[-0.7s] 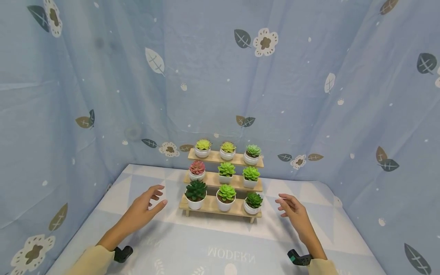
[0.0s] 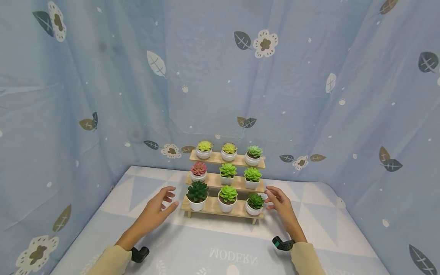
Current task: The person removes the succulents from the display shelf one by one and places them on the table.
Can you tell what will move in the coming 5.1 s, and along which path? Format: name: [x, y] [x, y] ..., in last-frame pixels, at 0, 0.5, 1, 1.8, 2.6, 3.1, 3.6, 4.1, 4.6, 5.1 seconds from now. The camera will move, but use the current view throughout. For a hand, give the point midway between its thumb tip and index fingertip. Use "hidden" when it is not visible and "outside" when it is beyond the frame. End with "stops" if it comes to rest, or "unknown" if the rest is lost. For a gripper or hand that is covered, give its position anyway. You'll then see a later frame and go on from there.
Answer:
large dark green succulent in white pot: [197, 196] [197, 196] [197, 196] [197, 196] [198, 195] [197, 196] [197, 196] [196, 195] [185, 197] [173, 200]
left hand: [176, 195] [182, 197] [185, 194] [186, 195] [191, 194] [193, 194] [195, 194] [195, 193] [184, 195] [171, 198]
right hand: [266, 189] [260, 184] stops

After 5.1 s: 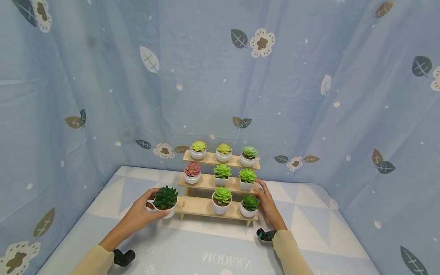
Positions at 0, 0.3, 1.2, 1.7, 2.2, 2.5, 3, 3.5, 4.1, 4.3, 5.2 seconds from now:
large dark green succulent in white pot: [165, 202] [158, 205] [139, 218] [136, 218] [133, 219] stops
left hand: [163, 200] [156, 203] [137, 216] [134, 216] [131, 217] [130, 217] [131, 203] [148, 194] [169, 191] [175, 191] [201, 194]

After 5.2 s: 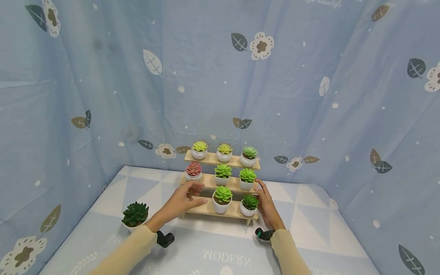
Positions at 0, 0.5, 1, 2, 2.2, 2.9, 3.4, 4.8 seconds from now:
lime green succulent in round white pot: [222, 199] [222, 199] [222, 199] [222, 200] [221, 201] [221, 201] [217, 203] [190, 204]
left hand: [202, 192] [211, 193] [217, 196] [220, 198] [220, 199] [221, 199] [217, 201] [192, 201]

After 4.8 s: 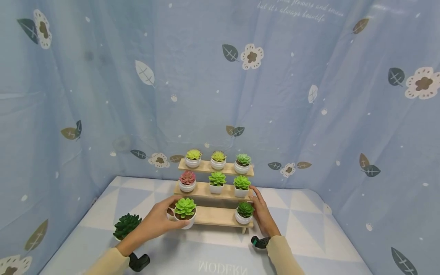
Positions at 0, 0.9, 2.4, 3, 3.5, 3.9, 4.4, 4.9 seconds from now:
lime green succulent in round white pot: [184, 212] [169, 223] [162, 229] stops
left hand: [186, 210] [170, 223] [162, 232] [163, 225] [179, 213] [197, 212] [213, 211] [221, 209]

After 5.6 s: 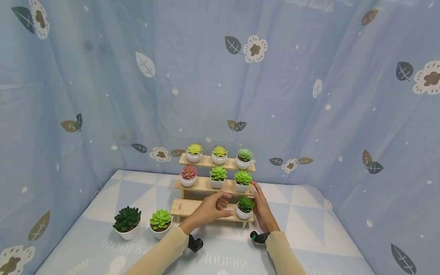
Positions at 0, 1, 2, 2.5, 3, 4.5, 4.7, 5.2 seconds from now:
small dark green succulent in white pot: [245, 208] [245, 207] [245, 209] [236, 211] [220, 214] [198, 227] stops
left hand: [230, 204] [243, 206] [246, 208] [236, 210] [220, 213] [198, 226] stops

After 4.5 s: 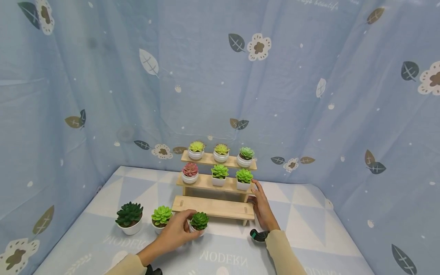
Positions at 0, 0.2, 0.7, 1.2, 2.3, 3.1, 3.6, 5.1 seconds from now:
left hand: [199, 223] [200, 224] [200, 224] [200, 226] [204, 215] [220, 196] [230, 187] [240, 179]

